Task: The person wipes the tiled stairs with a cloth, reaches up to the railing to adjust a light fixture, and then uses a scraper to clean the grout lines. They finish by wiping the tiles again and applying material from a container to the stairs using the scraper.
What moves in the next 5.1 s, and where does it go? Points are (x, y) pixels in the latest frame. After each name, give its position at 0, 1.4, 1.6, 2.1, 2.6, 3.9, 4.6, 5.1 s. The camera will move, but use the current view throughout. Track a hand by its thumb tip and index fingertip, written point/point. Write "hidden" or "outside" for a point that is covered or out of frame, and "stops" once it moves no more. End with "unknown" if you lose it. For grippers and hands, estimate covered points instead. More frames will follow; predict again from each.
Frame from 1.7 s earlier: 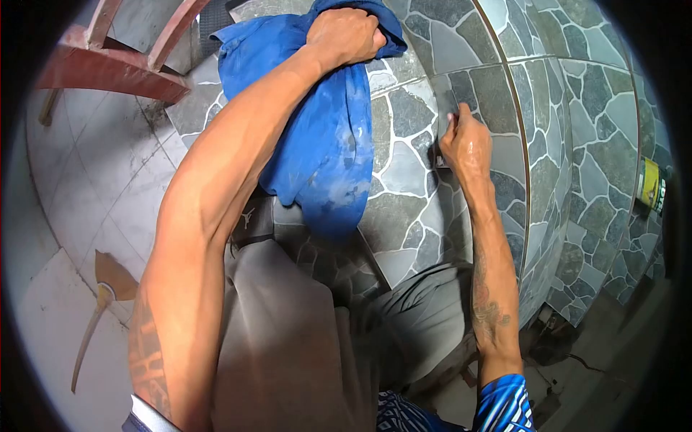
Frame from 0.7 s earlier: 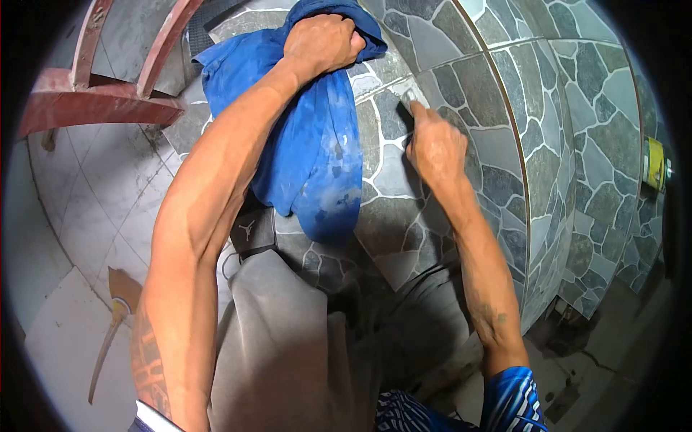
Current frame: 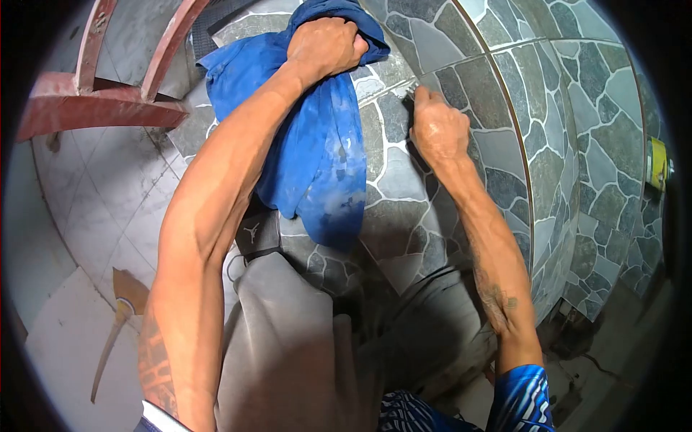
small metal scraper: (414, 94) (423, 89) (423, 88) (419, 93) (405, 101) (419, 100) (413, 114) (417, 105)
right hand: (423, 114)/(425, 107) (427, 109)/(430, 93) (428, 107)/(428, 88) (426, 118)/(426, 95) (418, 115)/(420, 108) (432, 121)/(426, 101) (427, 136)/(422, 123) (424, 137)/(419, 112)

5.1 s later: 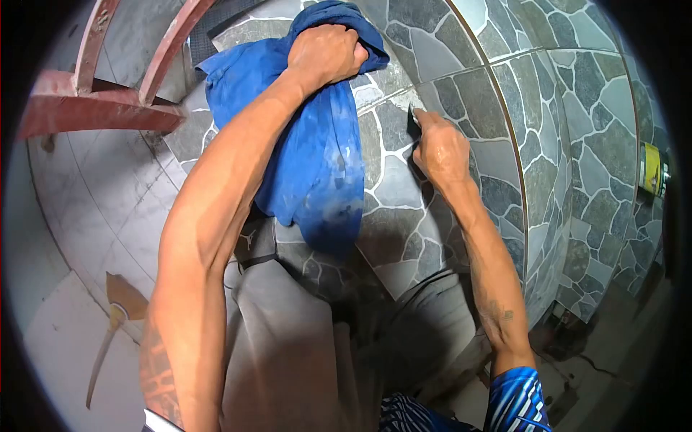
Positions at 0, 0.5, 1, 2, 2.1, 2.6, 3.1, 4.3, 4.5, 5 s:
blue cloth: (310, 135) (308, 138) (308, 134) (309, 131) (308, 130) (300, 114) (289, 117) (296, 114) (298, 109) (298, 93)
small metal scraper: (415, 114) (390, 134) (387, 121) (372, 106) (394, 86) (402, 98) hidden (371, 59) (365, 54) (352, 44)
left hand: (362, 48)/(344, 46) (358, 52)/(343, 47) (362, 48)/(344, 46) (347, 31)/(335, 30) (346, 31)/(335, 30) (286, 20)/outside (251, 61)/(251, 39) (255, 59)/(256, 47) (264, 59)/(268, 56) (277, 66)/(279, 66)
right hand: (421, 146)/(417, 121) (404, 151)/(397, 131) (396, 135)/(396, 128) (385, 122)/(383, 105) (403, 105)/(401, 90) (412, 114)/(403, 85) (360, 57)/(363, 59) (383, 74)/(383, 63) (378, 72)/(380, 58) (362, 54)/(376, 40)

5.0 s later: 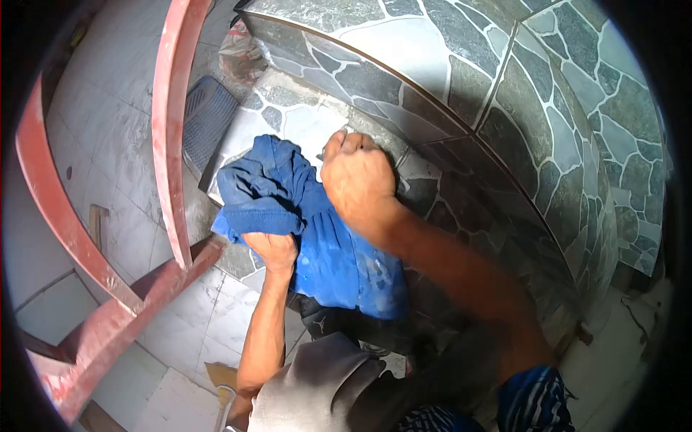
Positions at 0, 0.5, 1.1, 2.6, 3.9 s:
small metal scraper: (328, 148) (338, 139) (348, 127) (373, 153) (353, 129)
left hand: (275, 212)/(277, 204) (276, 216)/(279, 213) stops
right hand: (343, 153)/(347, 129) (345, 152)/(352, 137) (361, 148)/(363, 125) (381, 167)/(385, 147) (361, 153)/(365, 135)

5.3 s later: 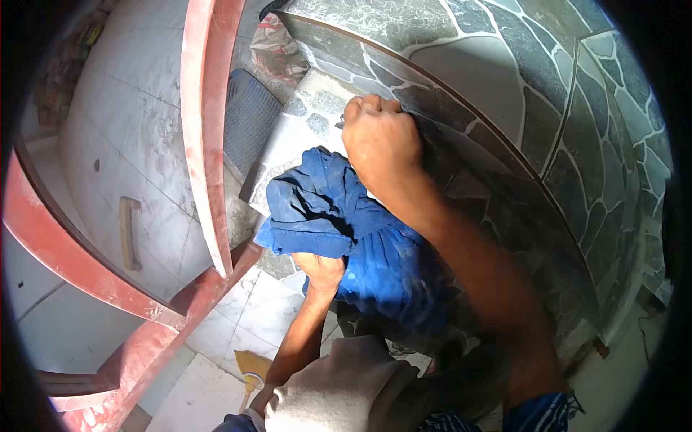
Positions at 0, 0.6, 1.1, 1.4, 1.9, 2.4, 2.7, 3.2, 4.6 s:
blue cloth: (348, 235) (346, 239) (346, 241) (347, 239) (351, 247) (349, 240) (351, 238) (350, 238) (341, 250)
small metal scraper: (344, 119) hidden hidden hidden hidden hidden (334, 118) hidden (279, 86)
left hand: (326, 233)/(326, 234) (326, 231)/(327, 227) (327, 234)/(331, 233) (327, 235)/(330, 233) (325, 229)/(327, 230) (328, 229)/(328, 231) (328, 232)/(327, 230) (327, 230)/(328, 234) (301, 241)/(297, 224)
right hand: (359, 134)/(367, 112) (343, 116)/(347, 99) (331, 113)/(333, 103) (330, 121)/(332, 102) (304, 122)/(310, 109) (332, 115)/(335, 96) (353, 122)/(355, 102) (357, 126)/(361, 112) (295, 101)/(292, 91)

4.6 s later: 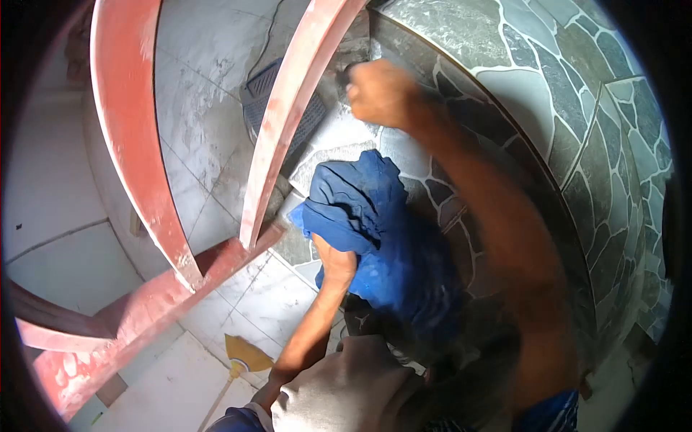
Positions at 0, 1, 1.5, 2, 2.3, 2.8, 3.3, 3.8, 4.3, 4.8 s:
blue cloth: (373, 238) (331, 334) (322, 345) (332, 337) (338, 327) (342, 329) (335, 329) (337, 328) (338, 329) (334, 325)
small metal scraper: (346, 76) (493, 174) (453, 157) (449, 173) (443, 167) (448, 147) (435, 150) (502, 201) (461, 186) (426, 277)
left hand: (338, 223)/(335, 207) (280, 374)/(270, 348) (291, 384)/(281, 362) (292, 376)/(283, 350) (285, 370)/(282, 341) (293, 367)/(290, 338) (289, 368)/(286, 341) (287, 363)/(285, 335) (290, 365)/(287, 335) (283, 366)/(282, 338)
right hand: (359, 92)/(356, 83) (496, 188)/(502, 181) (463, 173)/(467, 164) (459, 186)/(463, 176) (454, 181)/(460, 170) (462, 160)/(460, 146) (446, 160)/(448, 149) (501, 217)/(506, 207) (459, 204)/(468, 190) (440, 287)/(436, 274)

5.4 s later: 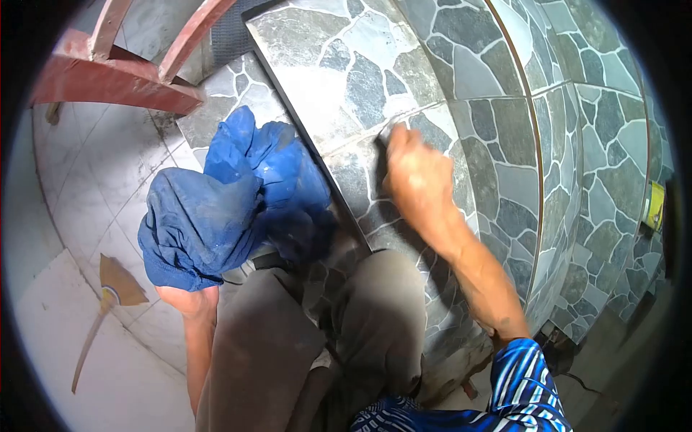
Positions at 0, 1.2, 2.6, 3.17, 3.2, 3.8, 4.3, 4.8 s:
small metal scraper: (387, 135) (405, 118) (400, 124) (420, 111) (428, 103) (425, 112) (401, 128) (374, 147)
right hand: (403, 159)/(406, 146) (411, 144)/(415, 131) (410, 142)/(413, 121) (430, 135)/(428, 103) (432, 133)/(432, 101) (431, 131)/(436, 120) (422, 118)/(420, 115) (387, 167)/(381, 145)

